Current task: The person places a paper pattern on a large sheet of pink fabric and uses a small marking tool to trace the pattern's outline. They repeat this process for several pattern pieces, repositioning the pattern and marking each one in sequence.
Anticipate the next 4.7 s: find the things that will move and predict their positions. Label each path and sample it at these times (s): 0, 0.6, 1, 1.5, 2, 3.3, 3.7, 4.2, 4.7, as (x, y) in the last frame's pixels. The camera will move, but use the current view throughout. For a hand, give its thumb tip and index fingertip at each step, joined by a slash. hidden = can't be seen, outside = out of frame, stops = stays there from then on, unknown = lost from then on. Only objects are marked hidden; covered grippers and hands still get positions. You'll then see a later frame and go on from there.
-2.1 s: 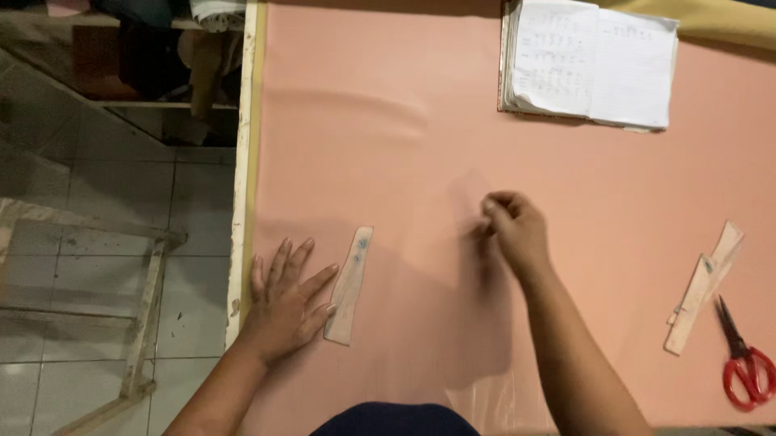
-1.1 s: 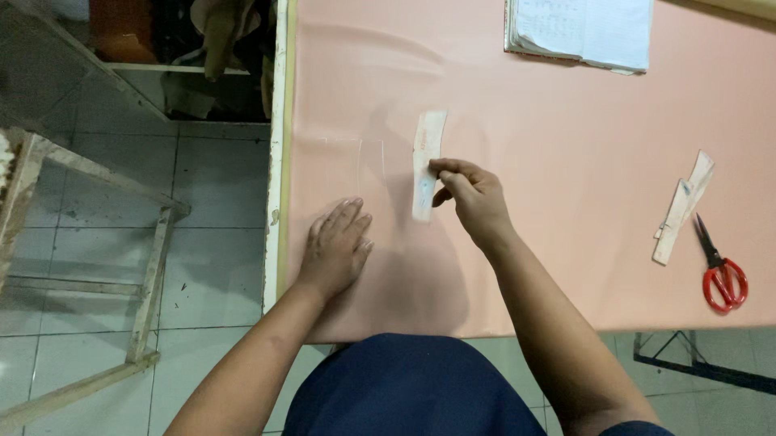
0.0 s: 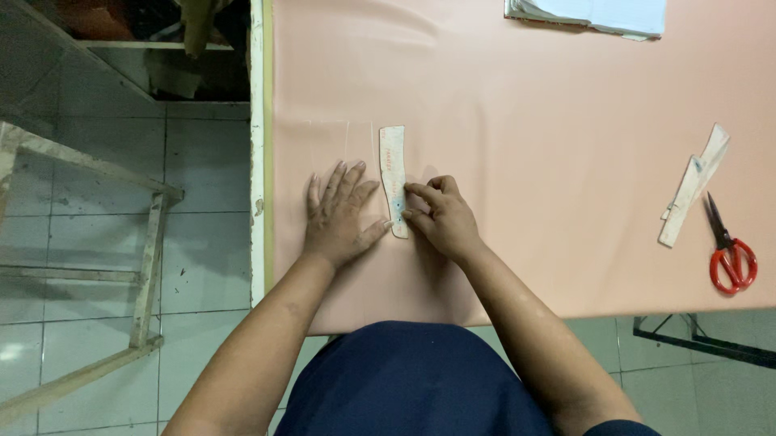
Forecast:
small thin yellow marking tool: hidden hidden hidden hidden hidden (378, 122) (400, 119) (408, 188) (406, 234)
left hand: (385, 223)/(377, 185) (389, 220)/(383, 181) (378, 208)/(382, 182) (386, 218)/(377, 181) (391, 226)/(383, 185) (394, 217)/(391, 203) (392, 224)/(395, 199) (390, 217)/(394, 200) (388, 223)/(388, 191)
right hand: (407, 214)/(410, 187) (406, 208)/(409, 181) (405, 208)/(407, 180) (404, 208)/(408, 180) (404, 209)/(406, 182) (378, 112)/(382, 114) (401, 108)/(405, 109) (412, 188)/(415, 185) (413, 238)/(415, 234)

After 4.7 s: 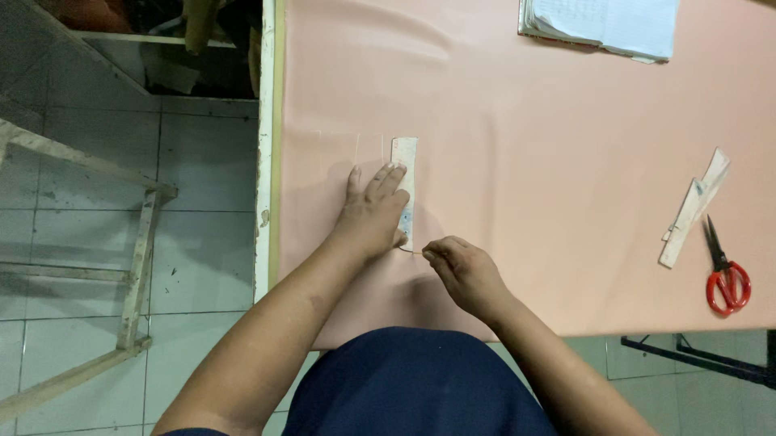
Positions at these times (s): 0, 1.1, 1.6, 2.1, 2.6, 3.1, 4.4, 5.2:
tapered white paper pattern with blue dots: (404, 194) (405, 191) (405, 191) (404, 190) (380, 163) (438, 202) (432, 189) (435, 191)
small thin yellow marking tool: (420, 252) (417, 213) (416, 221) (436, 233) (485, 219) (477, 221) (454, 219) (456, 222)
left hand: (400, 239)/(401, 207) (398, 204)/(400, 179) (398, 202)/(399, 186) (416, 214)/(402, 174) (369, 185)/(358, 166) (427, 203)/(434, 194) (421, 226)/(418, 193) (422, 228)/(420, 198)
right hand: (427, 257)/(429, 252) (425, 210)/(428, 207) (422, 224)/(424, 219) (445, 221)/(442, 223) (478, 220)/(466, 218) (461, 236)/(456, 232) (447, 226)/(443, 205) (447, 227)/(444, 205)

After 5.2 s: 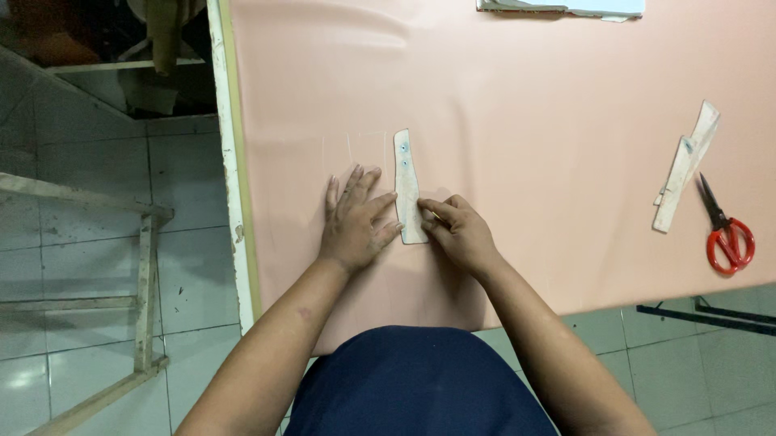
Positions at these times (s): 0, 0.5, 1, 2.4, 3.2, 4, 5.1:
small thin yellow marking tool: (434, 217) (432, 216) (402, 187) (429, 226) (410, 244) (413, 150) (439, 159)
left hand: (399, 227)/(394, 196) (398, 229)/(398, 199) (414, 223)/(404, 200) (405, 226)/(407, 221) (402, 216)/(405, 184) (406, 216)/(405, 181) (407, 213)/(397, 167)
right hand: (426, 223)/(421, 201) (427, 224)/(423, 203) (404, 180)/(408, 180) (436, 231)/(435, 227) (419, 251)/(415, 244) (422, 151)/(422, 146) (432, 169)/(427, 165)

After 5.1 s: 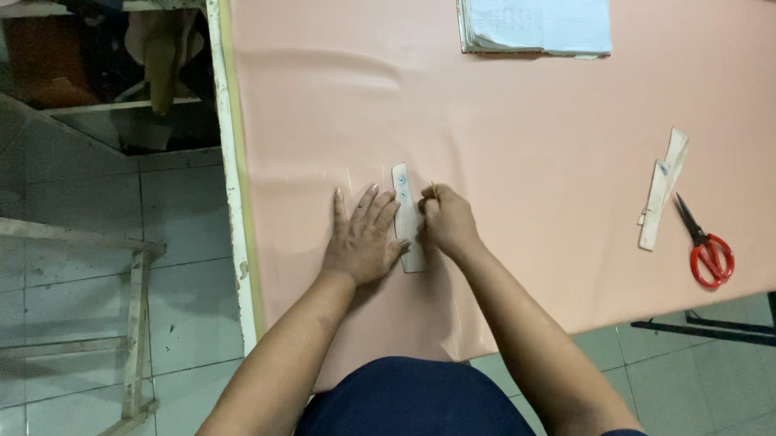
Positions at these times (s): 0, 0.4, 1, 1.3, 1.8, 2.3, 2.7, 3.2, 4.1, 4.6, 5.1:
tapered white paper pattern with blue dots: (406, 218) (434, 187) (433, 209) stops
small thin yellow marking tool: (434, 190) (457, 179) (457, 208) (454, 222) (454, 225) (454, 228) (453, 228) (452, 227) (425, 213) (420, 177) (438, 161)
left hand: (407, 243)/(394, 199) (408, 251)/(386, 192) (406, 242)/(401, 206) (429, 255)/(416, 211) (433, 262)/(417, 220) (431, 262)/(418, 224) (431, 259)/(418, 224) (430, 258)/(425, 233) (442, 254)/(431, 231) (438, 255)/(436, 250) (438, 257)/(435, 220)
right hand: (429, 200)/(423, 196) (440, 180)/(437, 181) (442, 221)/(450, 205) (448, 244)/(444, 215) (447, 251)/(444, 221) (446, 252)/(443, 223) (445, 252)/(443, 223) (444, 249)/(443, 221) (428, 213)/(429, 208) (418, 175)/(423, 173) (436, 152)/(440, 151)

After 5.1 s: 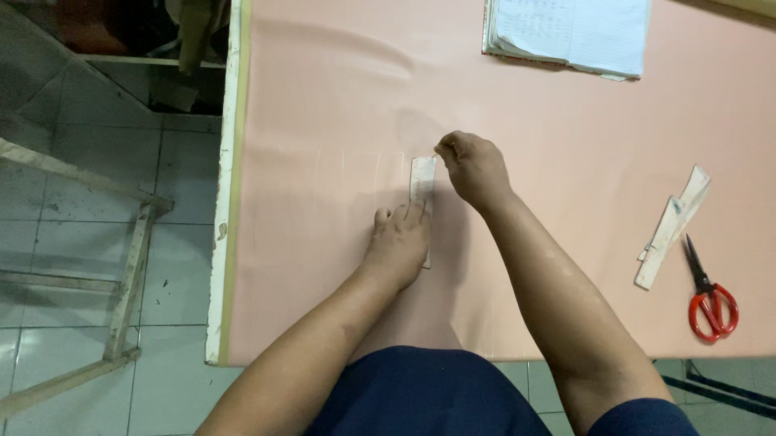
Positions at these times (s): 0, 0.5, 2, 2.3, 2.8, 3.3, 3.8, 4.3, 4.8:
tapered white paper pattern with blue dots: (422, 208) (423, 212) (424, 210) (423, 210) (422, 210) (420, 208) (422, 189) (465, 207) (454, 212)
small thin yellow marking tool: (435, 155) (438, 226) (434, 230) (430, 234) (429, 247) (479, 243) (499, 247) (499, 231) (478, 240)
left hand: (421, 254)/(424, 216) (421, 260)/(424, 220) (418, 226)/(421, 201) (417, 227)/(420, 203) (417, 227)/(419, 207) (438, 238)/(418, 192) (403, 210)/(403, 198) (434, 243)/(435, 207) (429, 242)/(437, 227)
right hand: (435, 145)/(439, 145) (444, 224)/(446, 221) (441, 228)/(442, 226) (436, 238)/(439, 234) (436, 249)/(439, 244) (479, 247)/(475, 236) (495, 246)/(495, 237) (473, 232)/(476, 230) (466, 247)/(464, 230)

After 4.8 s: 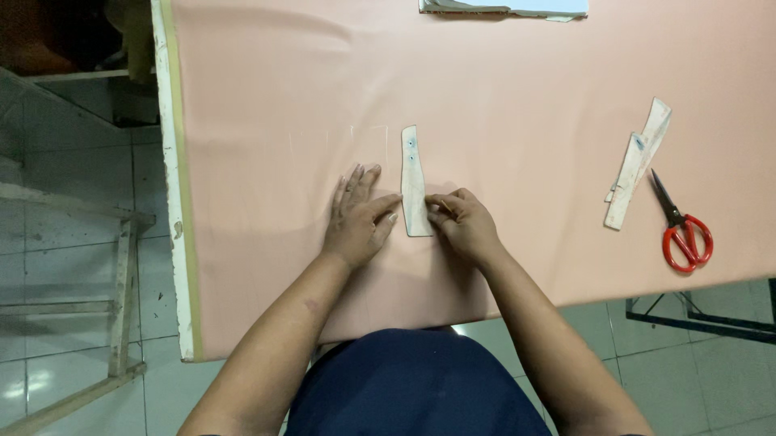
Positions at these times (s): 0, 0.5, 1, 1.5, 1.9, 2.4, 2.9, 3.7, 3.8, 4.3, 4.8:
small thin yellow marking tool: (443, 207) (440, 214) (440, 215) (441, 216) (441, 217) (431, 165) (399, 190) (398, 132) (400, 129) (414, 134) (434, 234)
left hand: (392, 216)/(399, 200) (396, 223)/(397, 200) (401, 226)/(397, 199) (401, 227)/(397, 200) (403, 230)/(397, 201) (415, 229)/(415, 208) (418, 223)/(413, 207) (421, 235)/(417, 216) (420, 232)/(417, 215) (417, 230)/(418, 213) (407, 222)/(412, 197)
right hand: (431, 215)/(427, 199) (426, 220)/(424, 200) (432, 219)/(424, 200) (429, 225)/(424, 200) (429, 223)/(422, 200) (431, 175)/(430, 173) (397, 180)/(401, 183) (399, 126)/(400, 123) (400, 122)/(402, 120) (416, 130)/(419, 127) (442, 235)/(442, 232)

